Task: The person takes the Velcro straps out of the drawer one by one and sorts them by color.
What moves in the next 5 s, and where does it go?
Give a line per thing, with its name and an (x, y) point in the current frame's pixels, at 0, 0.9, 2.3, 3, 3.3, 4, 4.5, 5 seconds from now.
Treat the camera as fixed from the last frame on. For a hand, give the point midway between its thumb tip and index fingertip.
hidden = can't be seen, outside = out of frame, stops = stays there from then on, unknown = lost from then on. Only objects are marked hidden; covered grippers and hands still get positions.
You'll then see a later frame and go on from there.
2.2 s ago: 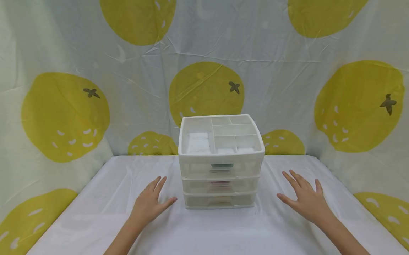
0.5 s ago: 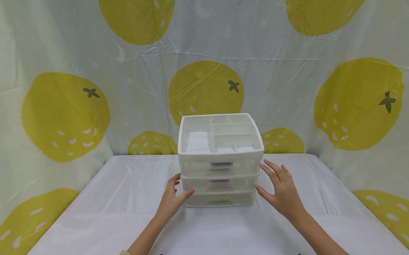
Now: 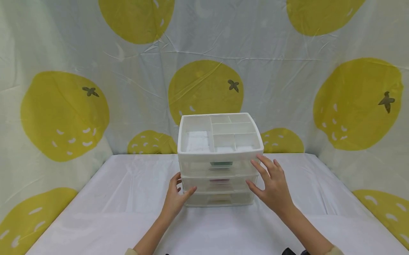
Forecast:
clear plastic drawer: (220, 166) (220, 166) (220, 167) (221, 172) (222, 175) (223, 181) (224, 187) (225, 190)
green Velcro strap roll: (221, 164) (221, 164) (221, 164) (222, 165) (223, 166) (225, 171) (226, 176) (227, 181)
right hand: (254, 171) (238, 165) (233, 163) (234, 173) (235, 177) (238, 185) (239, 193) (241, 200)

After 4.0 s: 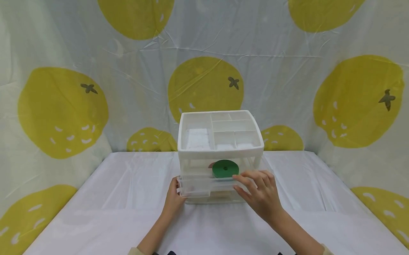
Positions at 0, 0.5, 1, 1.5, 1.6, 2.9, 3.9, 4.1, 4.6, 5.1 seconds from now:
clear plastic drawer: (224, 179) (224, 185) (226, 188) stops
green Velcro strap roll: (226, 169) (226, 174) (228, 179) (228, 181) (228, 181) (228, 181) (228, 181) (228, 181) (230, 180) (235, 179)
right hand: (239, 183) (240, 190) (242, 198) (242, 201) (243, 199) (231, 177) (228, 186) (228, 187) (230, 187) (235, 186)

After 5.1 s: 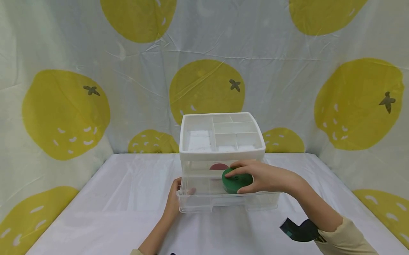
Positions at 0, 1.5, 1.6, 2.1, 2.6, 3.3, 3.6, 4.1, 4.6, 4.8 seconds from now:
green Velcro strap roll: (237, 180) (268, 168) (271, 168) (283, 168) (293, 168) (298, 169) (298, 169) (299, 172) (298, 178) (299, 181)
right hand: (236, 187) (269, 175) (272, 175) (285, 173) (293, 172) (298, 171) (298, 172) (299, 174) (299, 178) (299, 182)

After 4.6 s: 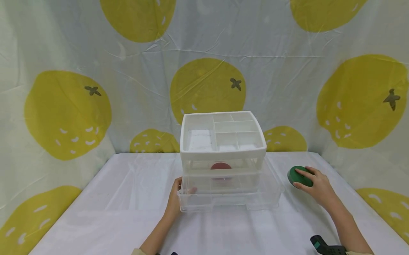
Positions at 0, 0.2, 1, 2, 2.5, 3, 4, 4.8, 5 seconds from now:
green Velcro strap roll: (300, 177) (301, 180) (299, 188) stops
right hand: (301, 178) (301, 181) (299, 188) (298, 184) (293, 176) (288, 171) (285, 171) (256, 197) (252, 201)

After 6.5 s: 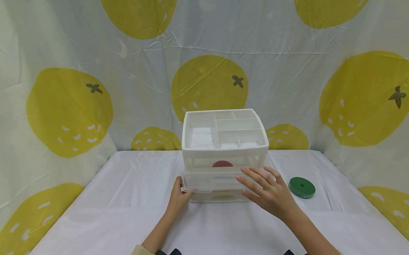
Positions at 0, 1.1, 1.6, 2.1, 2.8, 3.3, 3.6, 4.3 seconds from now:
clear plastic drawer: (228, 176) (225, 163) stops
right hand: (245, 186) (240, 170) (239, 168) (233, 178) (229, 179) (230, 177) (231, 177) (232, 180)

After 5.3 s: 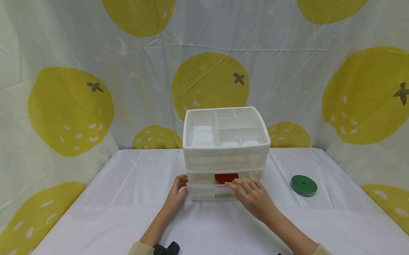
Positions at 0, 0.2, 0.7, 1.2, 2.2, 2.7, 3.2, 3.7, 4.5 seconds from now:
clear plastic drawer: (227, 186) (228, 189) (229, 193) (230, 197) (230, 201) stops
red Velcro strap roll: (226, 178) (227, 179) (228, 185) (229, 190) (230, 198) stops
right hand: (235, 188) (235, 192) (238, 202) (239, 211) (240, 223) (239, 217) (235, 195) (230, 193) (230, 205)

